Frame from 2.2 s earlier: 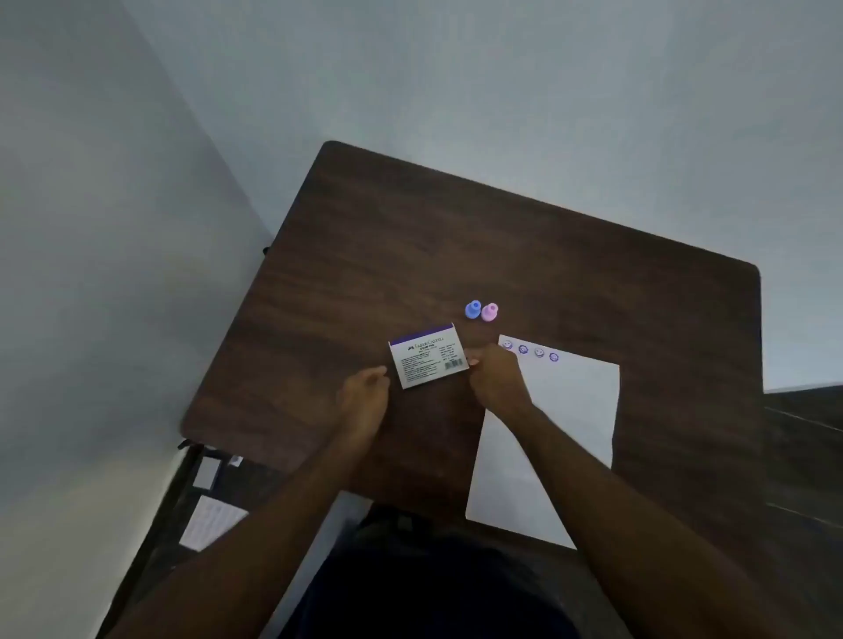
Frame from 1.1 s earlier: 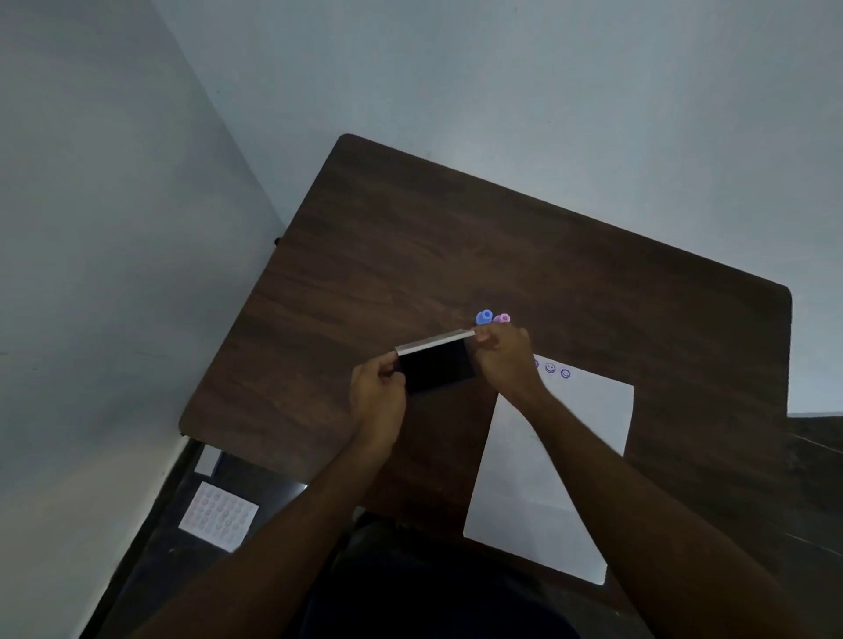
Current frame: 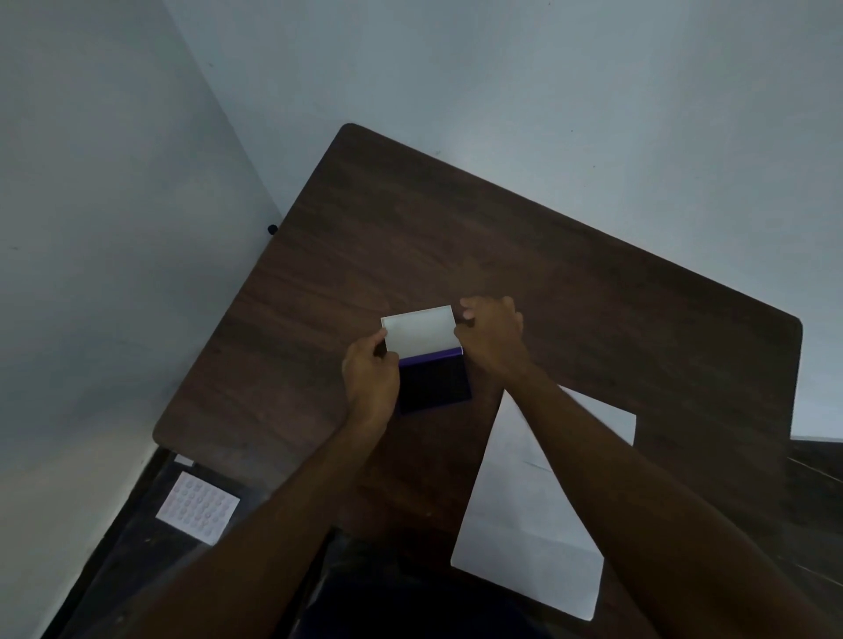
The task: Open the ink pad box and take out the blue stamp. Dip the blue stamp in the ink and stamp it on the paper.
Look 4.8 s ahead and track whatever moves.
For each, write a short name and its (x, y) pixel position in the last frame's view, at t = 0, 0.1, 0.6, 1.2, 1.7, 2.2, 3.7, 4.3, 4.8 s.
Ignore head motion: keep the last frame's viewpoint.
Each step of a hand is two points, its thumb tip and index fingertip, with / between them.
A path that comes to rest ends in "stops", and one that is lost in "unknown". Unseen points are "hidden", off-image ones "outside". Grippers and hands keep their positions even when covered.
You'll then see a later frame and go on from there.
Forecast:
blue stamp: hidden hidden (486, 337) (481, 356) (485, 361) (486, 359) (445, 368) (475, 373) (449, 362)
blue stamp cap: hidden hidden hidden (471, 355) (476, 359) (475, 356) (356, 391) stops
left hand: (388, 354)/(388, 329) (391, 354)/(398, 332) (415, 355)/(423, 334) (467, 360)/(467, 342) (476, 368)/(474, 344) (475, 365)/(471, 343) (401, 377)/(398, 348) (476, 397)/(458, 351) (437, 391)/(413, 341)
right hand: (462, 327)/(462, 308) (482, 321)/(481, 308) (484, 341)/(492, 342) (484, 361)/(481, 356) (491, 364)/(483, 357) (493, 363)/(485, 354) (451, 380)/(430, 358) (478, 371)/(450, 353) (459, 366)/(446, 359)

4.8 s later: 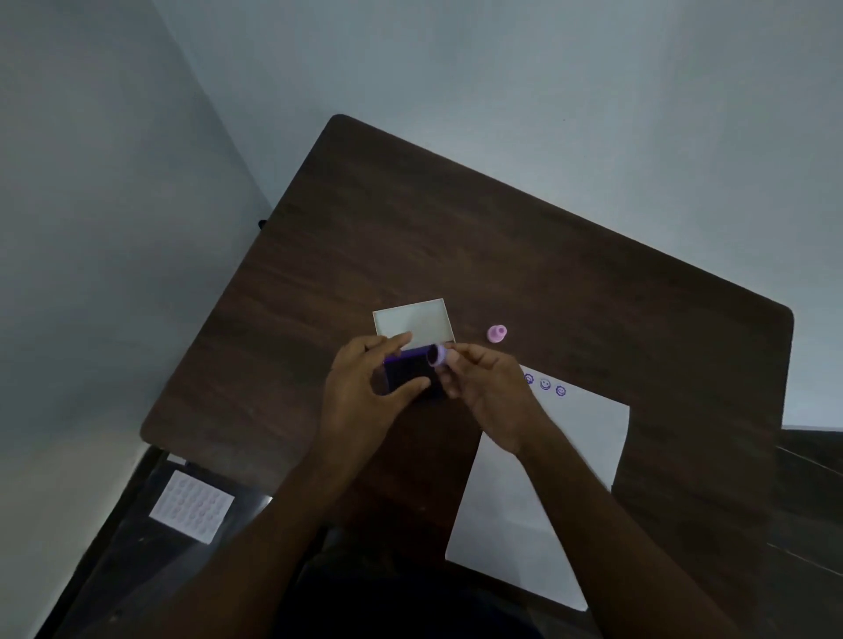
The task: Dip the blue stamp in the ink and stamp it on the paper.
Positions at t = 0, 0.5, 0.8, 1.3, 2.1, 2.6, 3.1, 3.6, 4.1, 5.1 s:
blue stamp: (439, 354) (418, 379) (417, 379) (417, 378) (440, 371) (491, 362) (525, 365) (607, 394) (597, 401) (579, 398)
left hand: (427, 384)/(403, 334) (413, 421)/(390, 352) (409, 415)/(389, 356) (408, 416)/(387, 356) (433, 401)/(414, 341) (499, 392)/(483, 331) (520, 387)/(513, 338) (608, 417)/(610, 367) (557, 403)/(558, 373) (550, 404)/(545, 380)
right hand: (450, 359)/(436, 352) (420, 402)/(418, 373) (424, 415)/(424, 386) (417, 403)/(417, 376) (448, 368)/(437, 363) (493, 364)/(458, 340) (524, 371)/(487, 340) (613, 395)/(596, 372) (587, 403)/(598, 403) (573, 399)/(582, 403)

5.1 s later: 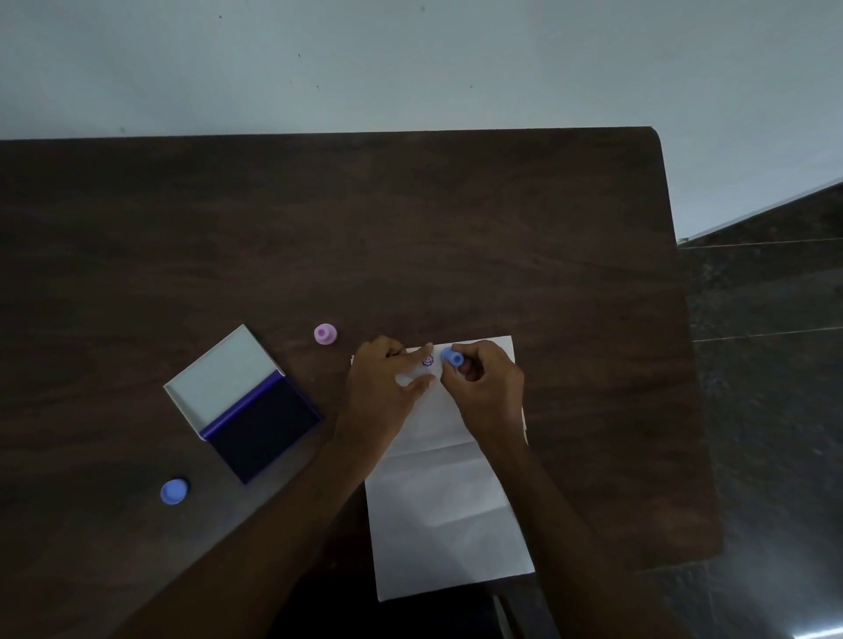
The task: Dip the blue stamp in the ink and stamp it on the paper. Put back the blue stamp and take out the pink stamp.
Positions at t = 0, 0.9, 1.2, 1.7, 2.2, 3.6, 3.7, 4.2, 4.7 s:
blue stamp: (452, 357) (445, 353) (445, 354) (444, 356) (448, 356) (416, 396) (385, 406) (238, 484) (242, 489)
left hand: (427, 375)/(414, 349) (432, 370)/(413, 353) (433, 370)/(416, 351) (434, 373)/(413, 355) (435, 377)/(419, 358) (355, 431)/(339, 404) (331, 437)/(334, 407) (171, 517)/(115, 492) (181, 505)/(165, 490)
right hand: (445, 362)/(457, 360) (436, 369)/(448, 348) (434, 373)/(444, 349) (437, 374)/(446, 348) (443, 375)/(449, 349) (417, 401)/(416, 383) (395, 410)/(386, 390) (248, 488)/(227, 469) (252, 492)/(235, 470)

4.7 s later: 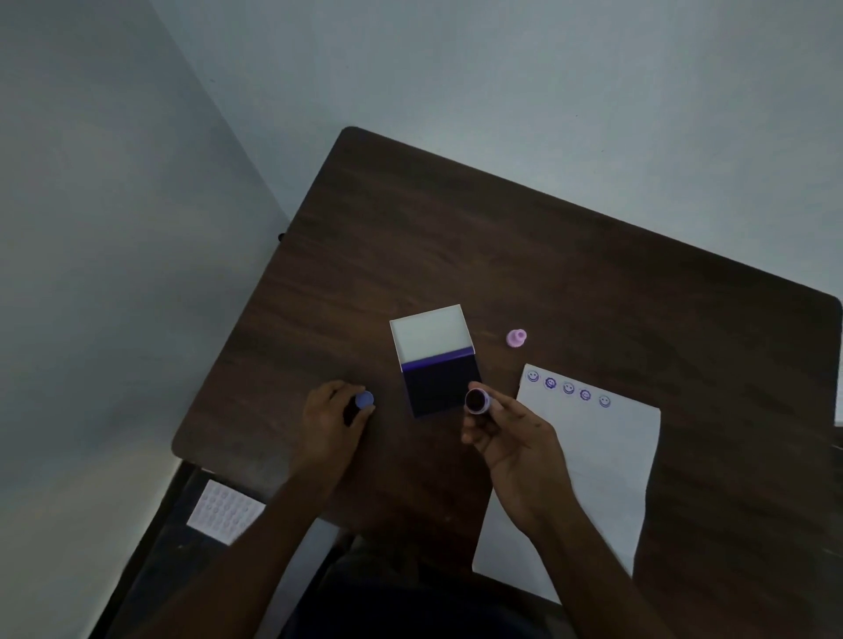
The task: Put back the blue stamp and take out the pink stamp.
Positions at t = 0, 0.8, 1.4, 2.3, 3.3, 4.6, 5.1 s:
blue stamp: (477, 402) (467, 406) (455, 405) (450, 393) (506, 328) (497, 326) (497, 326)
blue stamp cap: (364, 401) (408, 402) (443, 404) (441, 391) hidden hidden hidden
left hand: (369, 406)/(359, 391) (406, 397)/(415, 388) (440, 412)/(433, 375) (443, 401)/(436, 368) (483, 341)/(477, 331) (501, 348)/(494, 310) (522, 341)/(500, 322)
right hand: (491, 405)/(470, 389) (478, 410)/(462, 396) (456, 408)/(451, 394) (457, 397)/(447, 388) (505, 320)/(514, 332) (523, 331)/(521, 327) (536, 339)/(528, 334)

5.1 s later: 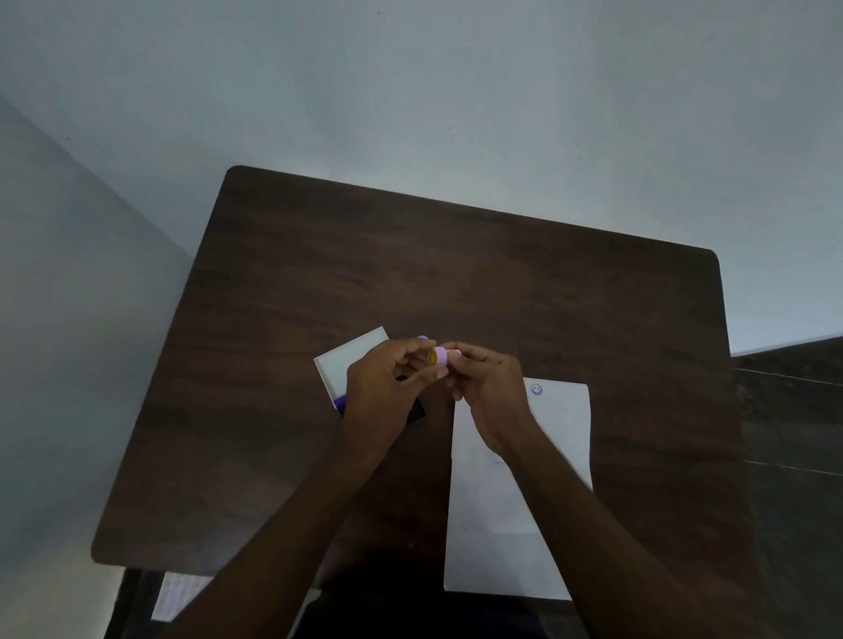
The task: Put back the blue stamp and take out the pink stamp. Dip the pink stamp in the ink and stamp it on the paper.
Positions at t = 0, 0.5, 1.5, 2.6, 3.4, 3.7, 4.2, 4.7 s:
pink stamp: (447, 357) (426, 368) (350, 411) (348, 416) (371, 406) (371, 411) stops
pink stamp cap: (436, 356) (384, 377) (296, 450) hidden (290, 450) stops
left hand: (436, 361)/(415, 344) (388, 392)/(381, 368) (297, 464)/(287, 447) (355, 440)/(321, 401) (373, 437)/(346, 396) (375, 438)/(342, 385) (377, 454)/(345, 399) (386, 460)/(343, 397)
right hand: (450, 355)/(444, 349) (433, 365)/(425, 360) (359, 404)/(350, 415) (350, 419)/(330, 401) (367, 402)/(362, 399) (381, 422)/(375, 410) (372, 435)/(366, 409) (371, 430)/(366, 409)

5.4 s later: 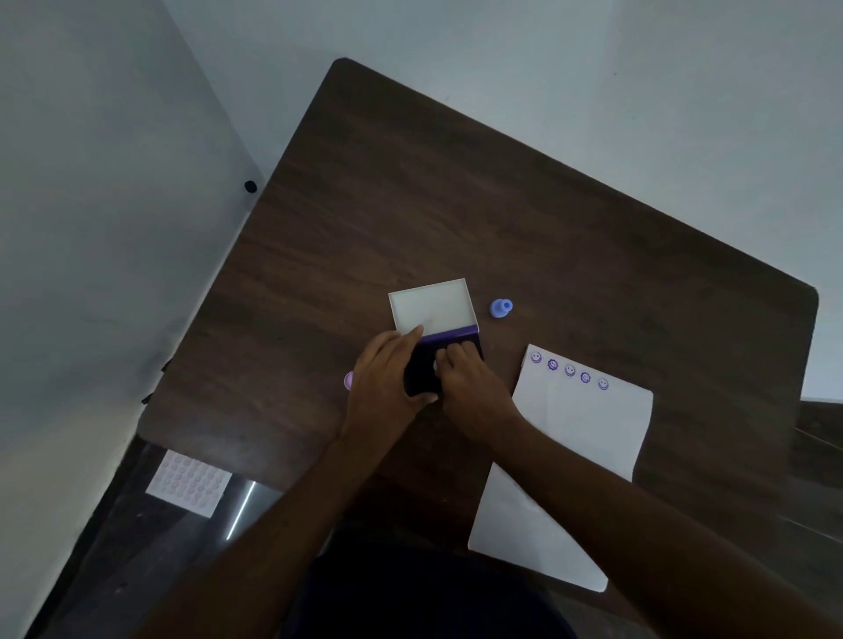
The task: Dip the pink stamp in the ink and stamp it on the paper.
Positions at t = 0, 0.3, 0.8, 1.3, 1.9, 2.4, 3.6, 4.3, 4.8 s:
pink stamp: (436, 368) (437, 367) (562, 403) (656, 452) (673, 442) (646, 398) (623, 394) (623, 393) hidden
left hand: (437, 406)/(409, 338) (436, 397)/(414, 329) (577, 447)/(562, 377) (675, 478)/(665, 428) (676, 456)/(666, 421) (609, 394)/(604, 366) (607, 398)/(598, 375) (610, 397)/(584, 378) (602, 397)/(583, 387)
right hand: (435, 385)/(433, 358) (436, 387)/(436, 360) (569, 415)/(538, 389) (648, 450)/(629, 417) (686, 448)/(660, 428) (642, 392)/(650, 400) (618, 391)/(627, 405) (614, 389)/(623, 402) (596, 388)/(611, 381)

